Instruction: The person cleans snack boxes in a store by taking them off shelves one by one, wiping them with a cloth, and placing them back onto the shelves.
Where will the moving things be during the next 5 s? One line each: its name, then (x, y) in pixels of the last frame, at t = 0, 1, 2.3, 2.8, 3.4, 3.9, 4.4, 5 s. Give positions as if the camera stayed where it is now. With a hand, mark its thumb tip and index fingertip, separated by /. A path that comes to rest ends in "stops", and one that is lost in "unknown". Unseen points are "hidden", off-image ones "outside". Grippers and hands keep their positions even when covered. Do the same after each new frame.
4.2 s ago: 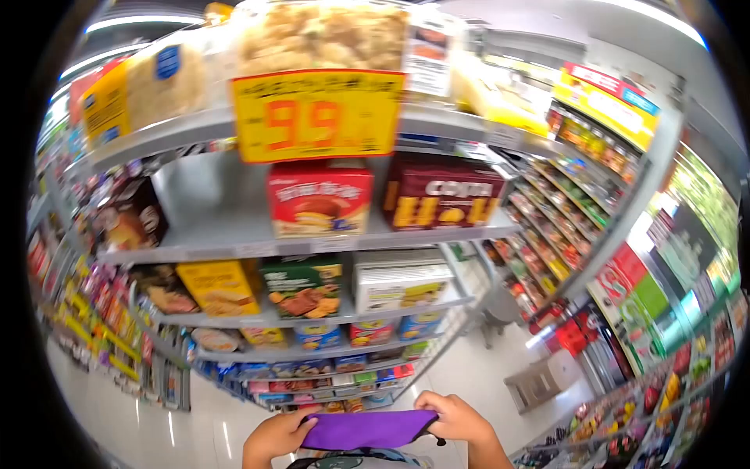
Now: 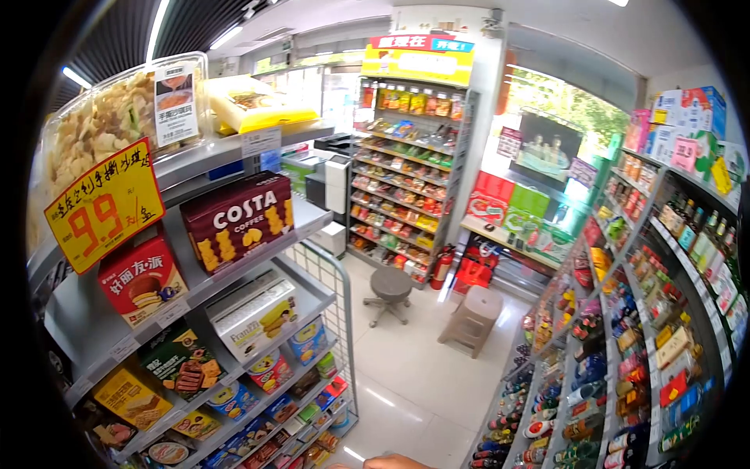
purple and gray cleaning cloth: hidden outside (376, 435) (391, 436) (387, 432) (399, 425) (419, 421) (393, 427)

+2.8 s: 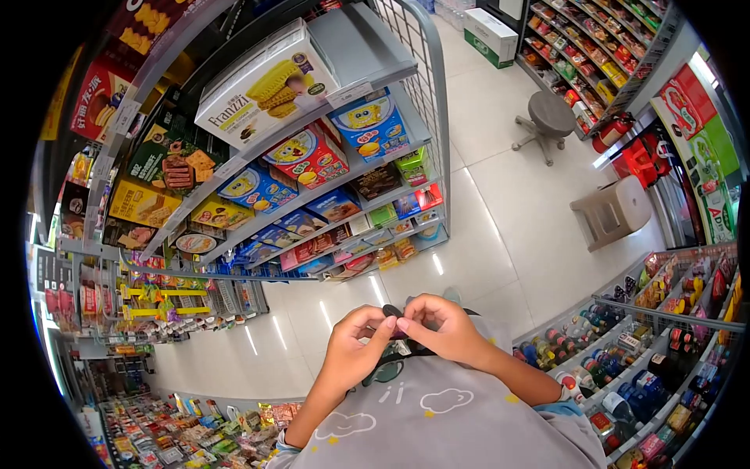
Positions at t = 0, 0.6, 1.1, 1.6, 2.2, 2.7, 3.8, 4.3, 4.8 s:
purple and gray cleaning cloth: (394, 321) (392, 315) (414, 315) (439, 330) (400, 314) (440, 285) (476, 313) (401, 329) (331, 341)
left hand: (392, 321)/(393, 324) (390, 314)/(388, 312) (410, 313)/(406, 303) (429, 326)/(439, 328) (299, 274)/(313, 276) (274, 248)/(276, 241) (354, 322)/(349, 316) (331, 332)/(317, 333) (294, 314)/(291, 307)
right hand: (402, 326)/(405, 323) (394, 319)/(401, 316) (422, 314)/(425, 312) (443, 325)/(442, 329) (419, 332)/(420, 323) (496, 316)/(494, 299) (537, 329)/(516, 285) (505, 357)/(458, 350) (358, 388)/(347, 368)

